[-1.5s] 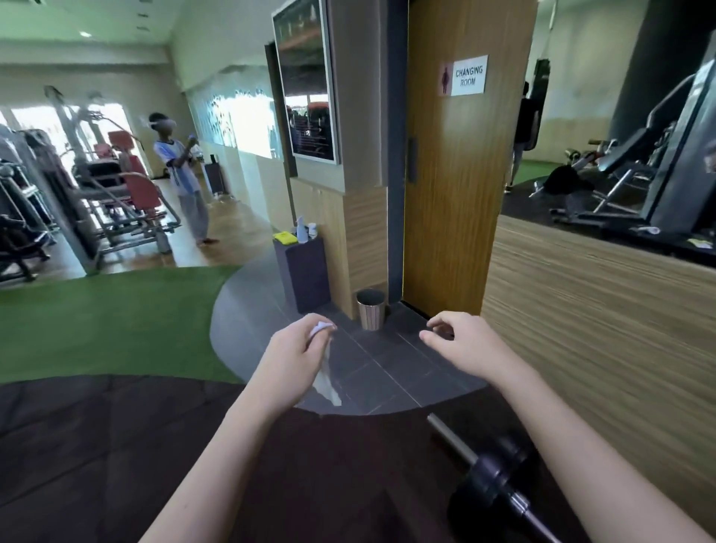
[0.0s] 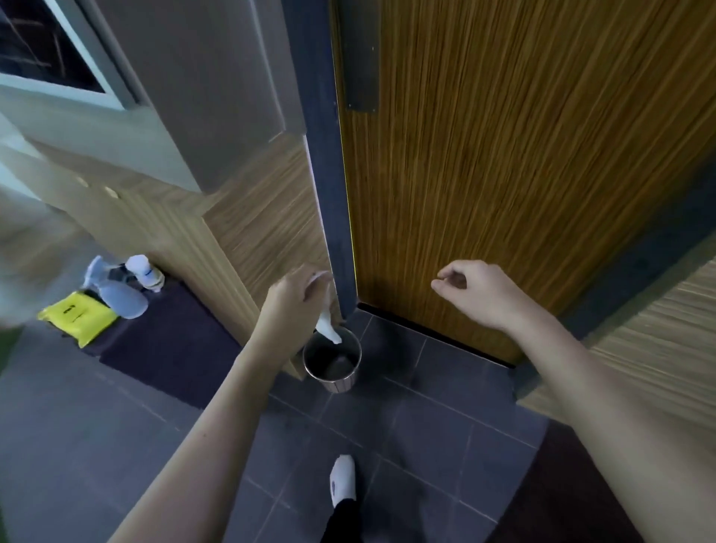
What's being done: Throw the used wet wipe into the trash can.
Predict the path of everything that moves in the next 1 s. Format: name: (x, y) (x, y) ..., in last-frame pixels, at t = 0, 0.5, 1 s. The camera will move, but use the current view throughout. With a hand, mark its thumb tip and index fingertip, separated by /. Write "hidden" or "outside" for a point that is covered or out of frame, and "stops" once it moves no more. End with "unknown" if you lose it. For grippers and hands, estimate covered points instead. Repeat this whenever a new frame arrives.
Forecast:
white wet wipe: (326, 317) (331, 327) (340, 319)
left hand: (322, 276)/(334, 274) (333, 319)/(333, 316) (347, 285)/(345, 281)
right hand: (432, 278)/(435, 275) (382, 296)/(385, 297) (391, 293)/(395, 295)

